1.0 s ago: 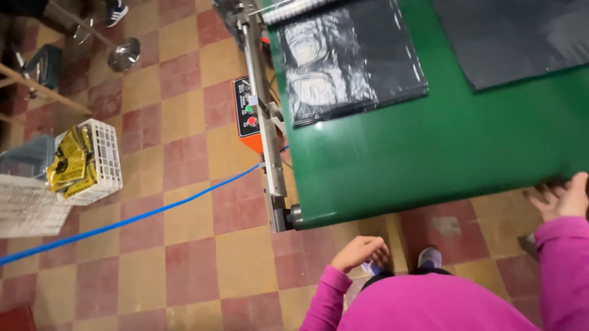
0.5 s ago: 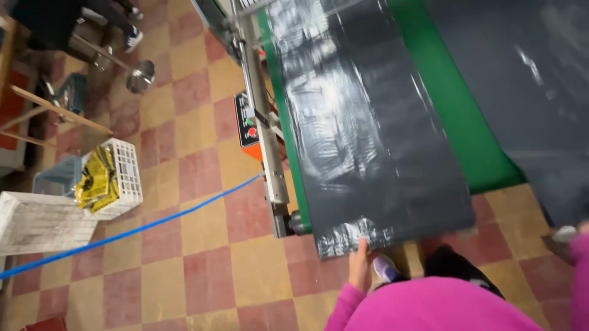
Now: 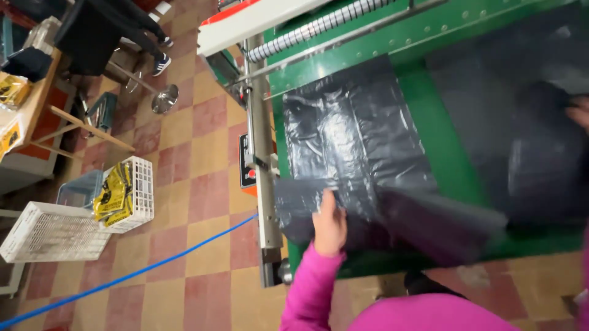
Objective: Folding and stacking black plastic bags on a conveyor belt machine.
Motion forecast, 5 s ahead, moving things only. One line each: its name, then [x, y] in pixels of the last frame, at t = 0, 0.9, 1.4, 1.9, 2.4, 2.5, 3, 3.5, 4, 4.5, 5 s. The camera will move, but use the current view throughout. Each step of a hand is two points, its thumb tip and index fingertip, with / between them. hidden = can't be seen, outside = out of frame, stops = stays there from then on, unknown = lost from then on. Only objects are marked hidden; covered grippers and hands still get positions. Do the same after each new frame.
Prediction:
black plastic bag: [357, 156] [378, 156] [384, 166] [381, 173] [396, 183] [397, 191] [399, 194] [394, 191] [406, 205] [341, 214] [341, 214]
black plastic bag: hidden [539, 177] [539, 177] [539, 177] [539, 177] [539, 177] [539, 177] [539, 177] [539, 177] [539, 177] [507, 146]
left hand: [333, 207]/[332, 191] [323, 226]/[316, 228] [328, 232]/[320, 226] [331, 243]/[320, 242] [309, 164]/[345, 165] [298, 179]/[334, 175] [376, 191]/[359, 170] [343, 256]/[338, 254] [363, 200]/[360, 201] [429, 141]/[420, 118] [437, 119]/[436, 110]

